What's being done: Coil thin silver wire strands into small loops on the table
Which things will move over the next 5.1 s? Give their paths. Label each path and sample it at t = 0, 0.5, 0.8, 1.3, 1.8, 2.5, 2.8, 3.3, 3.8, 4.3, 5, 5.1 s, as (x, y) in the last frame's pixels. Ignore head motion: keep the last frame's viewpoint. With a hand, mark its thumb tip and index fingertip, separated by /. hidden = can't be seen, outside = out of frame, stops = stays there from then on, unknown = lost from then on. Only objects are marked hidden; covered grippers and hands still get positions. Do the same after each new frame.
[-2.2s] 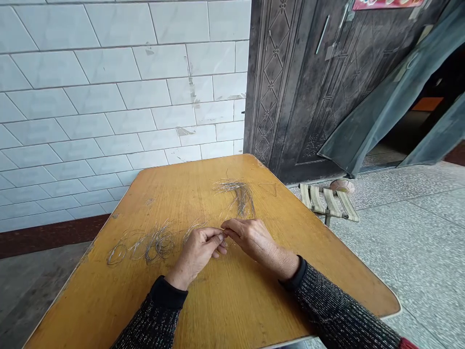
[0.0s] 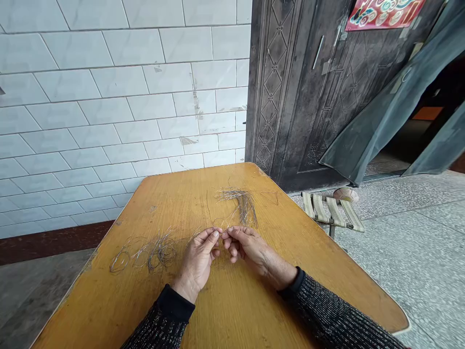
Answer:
thin silver wire strand: (218, 226) (220, 225) (222, 227) (221, 232) (217, 233) (219, 235) (220, 239) (227, 225) (224, 235) stops
left hand: (221, 233)/(222, 234) (219, 233)/(223, 235) (221, 235)/(224, 237) (221, 234)/(219, 237) (218, 236)/(216, 239) (218, 234)/(217, 238) (219, 237)/(216, 240) (219, 232)/(218, 237) (230, 248)/(228, 258) (225, 244)/(224, 249) stops
right hand: (226, 227)/(223, 239) (225, 229)/(225, 238) (225, 231)/(228, 240) (224, 232)/(230, 241) (221, 240)/(220, 238) (222, 240)/(223, 248) (223, 241)/(227, 251) (241, 214)/(236, 225) (235, 237)/(224, 231) (235, 234)/(235, 235) (233, 232)/(235, 237) (230, 233)/(234, 237)

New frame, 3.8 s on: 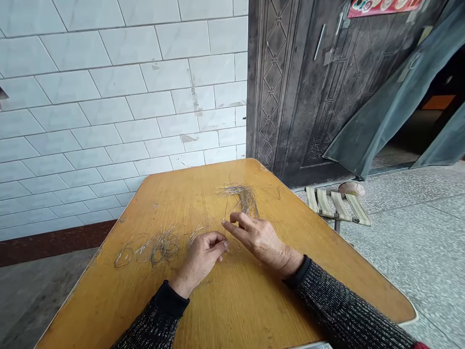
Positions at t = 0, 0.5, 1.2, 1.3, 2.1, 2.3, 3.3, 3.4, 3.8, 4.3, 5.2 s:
thin silver wire strand: (225, 229) (225, 232) (225, 230) (225, 231) (223, 230) (224, 232) (222, 228) (221, 226) (219, 222) (216, 224) (220, 226)
left hand: (230, 242)/(229, 252) (226, 238)/(225, 243) (224, 237)/(225, 240) (225, 238)/(226, 241) (223, 234)/(224, 236) (226, 236)/(226, 240) (221, 233)/(217, 234) (218, 230)/(214, 230) (215, 229)/(214, 230) (216, 229)/(214, 231) (221, 234)/(222, 231)
right hand: (235, 231)/(224, 225) (236, 228)/(236, 230) (234, 226)/(235, 232) (231, 228)/(235, 232) (227, 230)/(230, 230) (231, 230)/(232, 232) (227, 227)/(227, 216) (229, 225)/(228, 210) (225, 223)/(224, 235) (220, 235)/(217, 236) (226, 224)/(225, 235)

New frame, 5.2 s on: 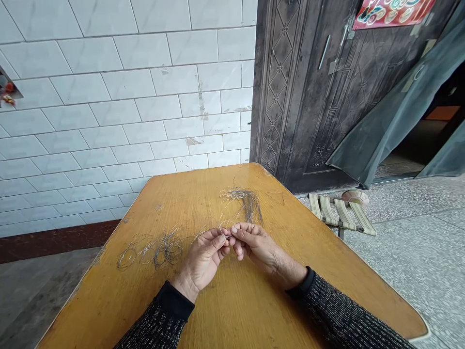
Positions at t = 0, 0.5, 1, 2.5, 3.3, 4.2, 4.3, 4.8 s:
thin silver wire strand: (226, 230) (227, 228) (228, 231) (227, 229) (227, 236) (221, 220) (222, 223) (223, 227)
left hand: (227, 238)/(227, 235) (226, 235)/(227, 237) (226, 237)/(230, 238) (225, 235)/(224, 237) (230, 239)/(229, 242) (219, 231)/(217, 230) (221, 232)/(220, 231) (219, 229)/(219, 234)
right hand: (233, 228)/(231, 239) (232, 225)/(234, 233) (231, 234)/(231, 237) (239, 229)/(229, 220) (233, 240)/(232, 241) (227, 229)/(227, 233) (226, 231)/(228, 241) (226, 234)/(236, 248)

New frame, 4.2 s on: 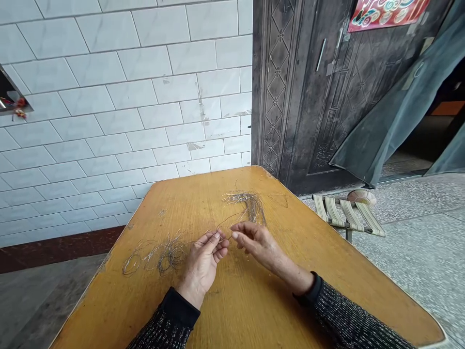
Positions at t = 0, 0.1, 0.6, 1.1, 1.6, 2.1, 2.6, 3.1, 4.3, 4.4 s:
right hand: (231, 233)/(231, 237) (229, 235)/(232, 246) (229, 238)/(240, 252) (229, 250)/(232, 247) (230, 244)/(233, 248) (231, 244)/(232, 251) (233, 237)/(233, 244) (232, 239)/(234, 246) (234, 235)/(233, 241) (235, 232)/(237, 241)

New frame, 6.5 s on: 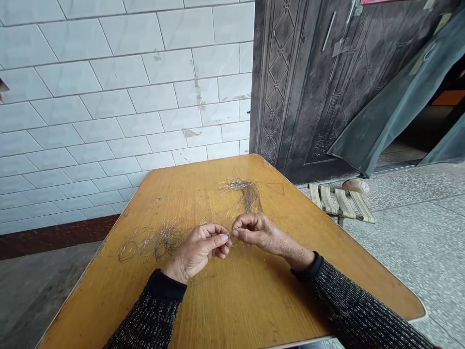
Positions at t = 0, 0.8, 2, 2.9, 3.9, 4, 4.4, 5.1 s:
thin silver wire strand: (231, 232) (229, 232) (224, 224) (216, 221) (216, 227) (221, 220) hidden hidden
left hand: (229, 237)/(227, 237) (229, 235)/(228, 239) (216, 227)/(221, 220) (190, 209)/(196, 210) (187, 211)/(193, 211) (189, 211)/(195, 212) (200, 220)/(206, 220) (206, 225)/(212, 226)
right hand: (232, 232)/(237, 239) (229, 232)/(236, 239) (229, 220)/(236, 230) (227, 224)/(235, 234) (220, 228)/(225, 240) (227, 220)/(231, 233) (268, 192)/(265, 195) (256, 184)/(259, 182)

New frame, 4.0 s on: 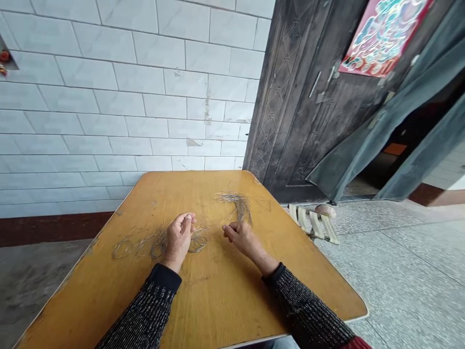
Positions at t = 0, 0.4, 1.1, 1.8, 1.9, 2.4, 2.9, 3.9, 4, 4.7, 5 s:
thin silver wire strand: hidden hidden hidden hidden hidden hidden (244, 205) (219, 225) (219, 223) (234, 224) (229, 227)
left hand: (192, 216)/(196, 217) (202, 225)/(206, 226) (208, 230)/(212, 231) (208, 229)/(212, 232) (207, 229)/(211, 232) (206, 228)/(210, 230) (206, 228)/(210, 231) (218, 229)/(219, 230) (217, 227)/(216, 230) (234, 243)/(231, 249) (228, 237)/(229, 238)
right hand: (224, 228)/(227, 240) (260, 207)/(257, 209) (248, 198)/(251, 197) unknown

